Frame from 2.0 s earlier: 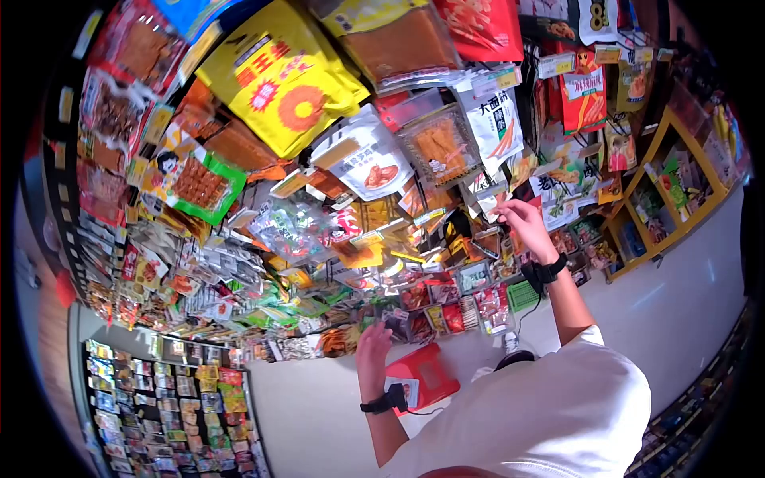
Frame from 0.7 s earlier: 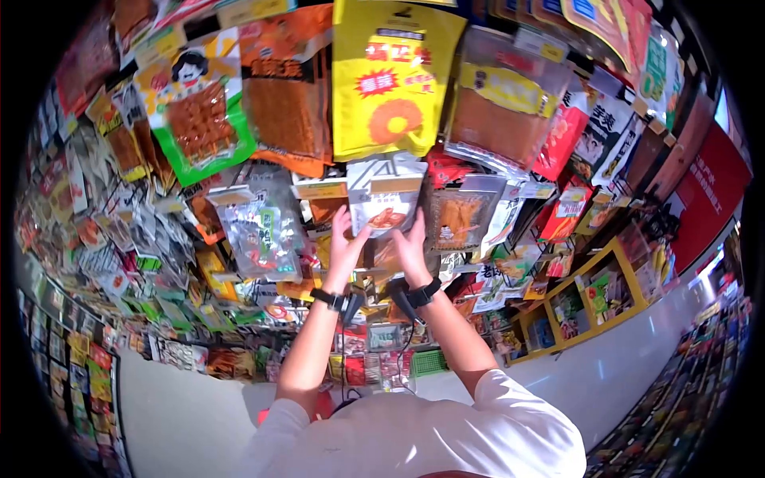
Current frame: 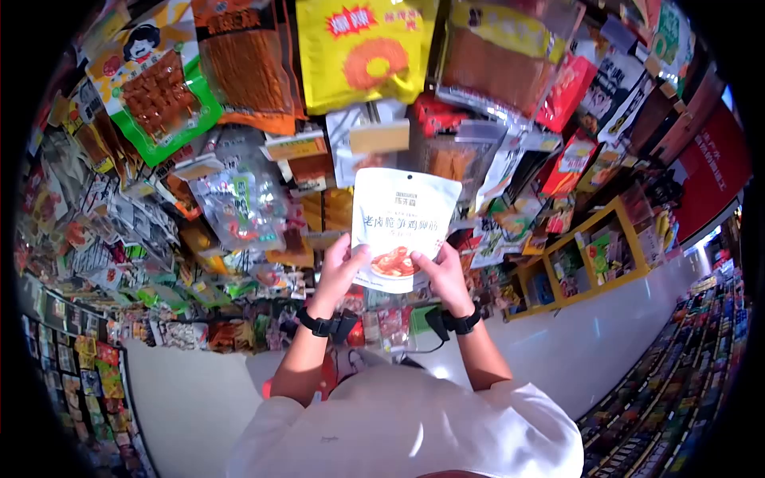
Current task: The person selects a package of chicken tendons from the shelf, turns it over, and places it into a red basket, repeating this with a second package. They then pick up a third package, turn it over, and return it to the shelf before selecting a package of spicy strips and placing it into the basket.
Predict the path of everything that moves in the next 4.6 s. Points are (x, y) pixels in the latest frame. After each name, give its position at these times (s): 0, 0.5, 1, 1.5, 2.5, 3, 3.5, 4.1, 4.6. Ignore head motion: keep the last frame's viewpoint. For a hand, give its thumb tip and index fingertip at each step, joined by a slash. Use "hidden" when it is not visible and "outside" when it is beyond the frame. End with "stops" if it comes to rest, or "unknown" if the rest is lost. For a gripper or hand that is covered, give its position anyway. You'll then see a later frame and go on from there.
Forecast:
white chicken tendon pouch: (400, 228) (403, 272) (331, 356) (275, 437) (291, 433) (292, 425) (281, 408) stops
left hand: (367, 244)/(370, 233) (384, 286)/(380, 279) (342, 378)/(325, 368) (291, 446)/(283, 437) (303, 437)/(304, 436) (299, 432)/(294, 434) (296, 419)/(295, 421) (311, 453)/(308, 450) (296, 453)/(292, 445)
right hand: (414, 251)/(414, 237) (417, 281)/(409, 277) (353, 348)/(344, 347) (289, 425)/(285, 421) (305, 425)/(305, 422) (311, 419)/(312, 415) (300, 407)/(298, 394) (314, 397)/(317, 394) (324, 398)/(319, 392)

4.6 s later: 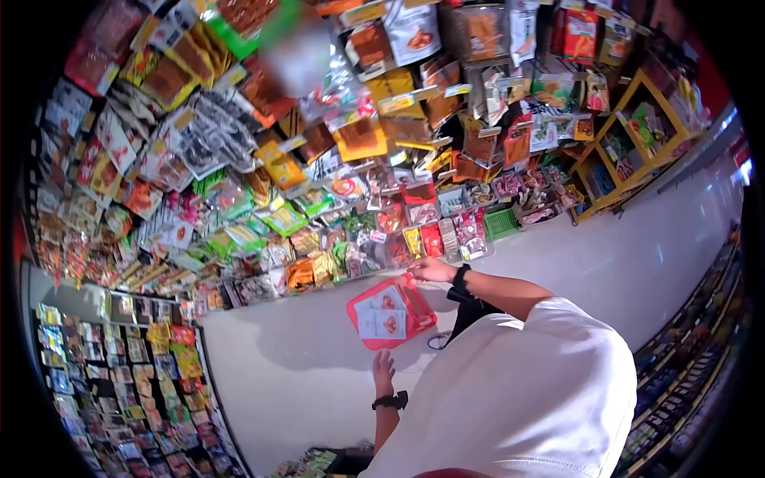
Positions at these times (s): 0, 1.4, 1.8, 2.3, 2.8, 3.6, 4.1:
white chicken tendon pouch: (412, 32) (412, 32) (412, 32) (412, 32) (409, 28) (444, 89) (504, 104)
left hand: (385, 354)/(381, 349) (492, 183)/(483, 176) (435, 150)/(434, 144) (394, 75)/(394, 69) (411, 48)/(403, 46) (443, 117)/(438, 110) (503, 120)/(495, 114)
right hand: (414, 269)/(407, 267) (556, 169)/(544, 171) (515, 122)/(503, 121) (465, 59)/(456, 53) (443, 49)/(443, 40) (479, 96)/(468, 91) (528, 112)/(523, 113)

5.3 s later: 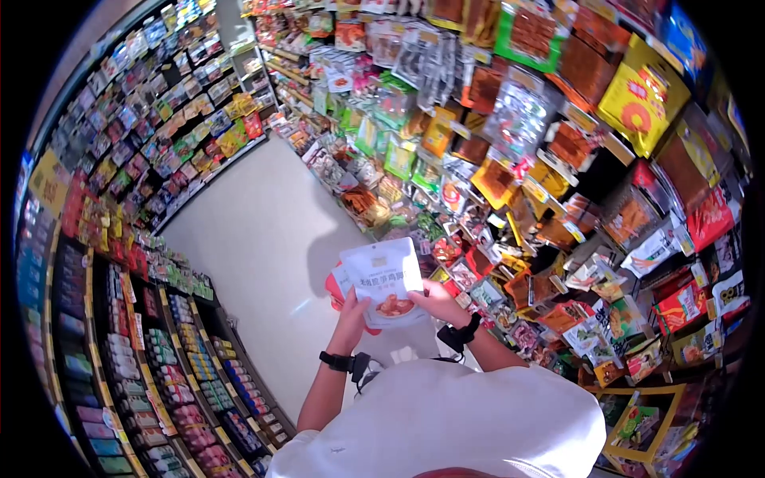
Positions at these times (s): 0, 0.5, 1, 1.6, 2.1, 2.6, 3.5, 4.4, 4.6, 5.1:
white chicken tendon pouch: (385, 283) (378, 269) (366, 282) stops
left hand: (368, 295)/(366, 278) (366, 284)/(368, 274) (350, 286)/(356, 286) (344, 277)/(348, 280) (339, 288)/(343, 292) (317, 253)/(323, 248) (452, 256)/(462, 250) (546, 281)/(555, 281) (535, 263)/(545, 266) (553, 236)/(559, 239)
right hand: (410, 291)/(402, 284) (391, 264)/(389, 264) (382, 274)/(383, 277) (376, 273)/(380, 272) (382, 266)/(383, 266) (402, 225)/(401, 224) (555, 327)/(544, 318) (575, 297)/(561, 293) (573, 274)/(561, 270) (586, 259)/(576, 255)

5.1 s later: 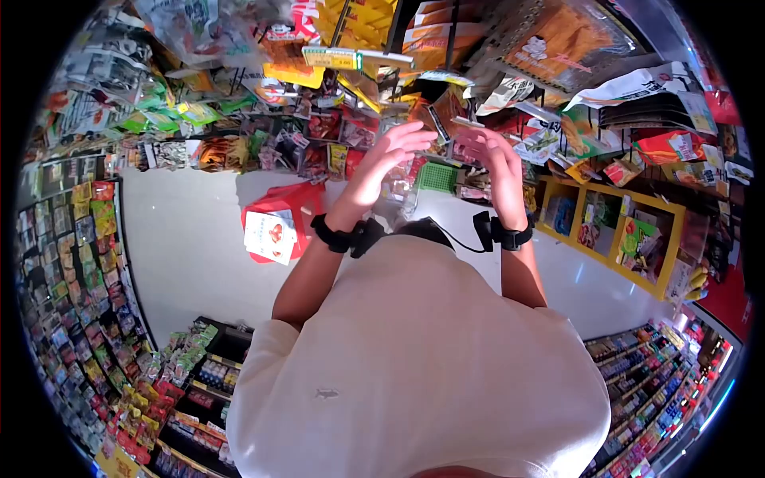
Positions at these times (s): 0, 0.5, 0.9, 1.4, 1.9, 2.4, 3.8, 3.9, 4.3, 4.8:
white chicken tendon pouch: (270, 232) (270, 232) (270, 232) (270, 232) (270, 232) (270, 232) (270, 232) (270, 232) (283, 232) (242, 248)
left hand: (402, 145)/(421, 122) (393, 143)/(399, 117) (363, 171)/(369, 140) (358, 210)/(361, 164) (258, 320)/(256, 290) (238, 352)/(237, 331) (236, 257)/(249, 259) (245, 253)/(258, 257) (266, 241)/(273, 245) (223, 273)/(226, 263)
right hand: (490, 135)/(469, 126) (519, 108)/(511, 85) (488, 124)/(481, 96) (479, 157)/(472, 128) (318, 275)/(309, 271) (270, 314)/(268, 310) (261, 232)/(272, 218) (262, 225)/(270, 216) (265, 213)/(268, 211) (221, 244)/(224, 242)

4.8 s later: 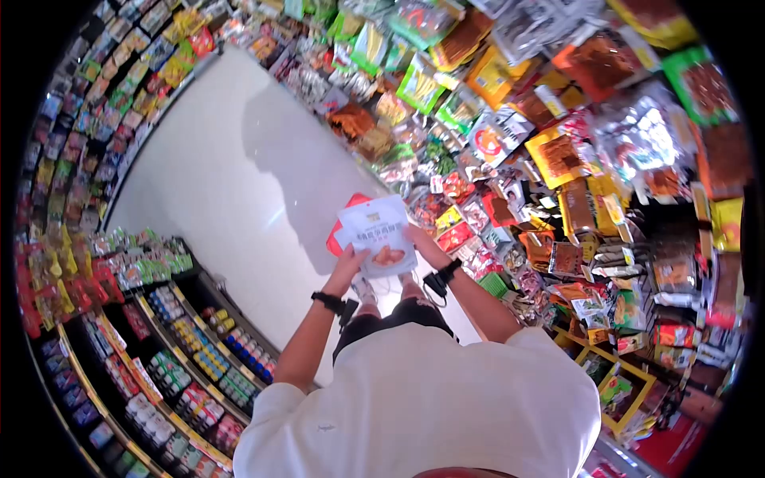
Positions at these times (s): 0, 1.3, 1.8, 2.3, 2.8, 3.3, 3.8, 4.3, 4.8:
white chicken tendon pouch: (379, 237) (562, 333) (587, 319) (630, 268) (642, 244) (664, 230) (659, 224) (661, 230) (670, 235)
left hand: (367, 247)/(367, 240) (576, 352)/(579, 339) (601, 324)/(600, 316) (649, 267)/(643, 265) (658, 240)/(656, 234) (678, 228)/(677, 217) (672, 218)/(673, 208) (694, 219)/(698, 200) (697, 219)/(702, 195)
right hand: (405, 224)/(395, 222) (584, 358)/(577, 351) (609, 351)/(603, 342) (657, 296)/(652, 283) (666, 267)/(660, 256) (686, 257)/(681, 244) (684, 250)/(676, 239) (681, 250)/(672, 245) (690, 256)/(681, 248)

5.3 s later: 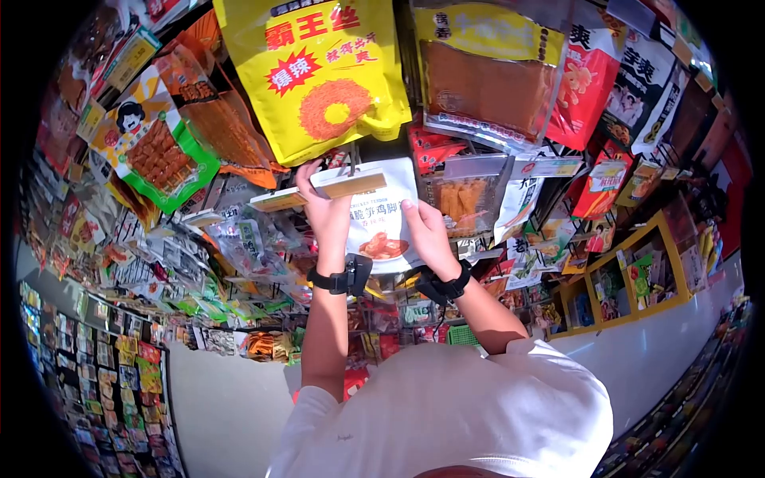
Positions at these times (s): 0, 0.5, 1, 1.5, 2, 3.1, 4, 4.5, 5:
white chicken tendon pouch: (380, 217) (362, 180) (378, 174) hidden hidden (365, 165) stops
left hand: (354, 174)/(316, 156) (347, 175)/(310, 156) (348, 179)/(311, 159) (327, 244)/(321, 228) (307, 256)/(308, 245) (361, 346)/(356, 331) outside/(337, 475) outside (316, 462)/(322, 456)
right hand: (406, 199)/(394, 203) (398, 162)/(390, 166) (352, 192)/(351, 165) (345, 158)/(351, 141) (334, 157)/(342, 135) (441, 313)/(438, 310) (353, 448)/(343, 438) (333, 464)/(329, 455) (322, 433)/(320, 427)

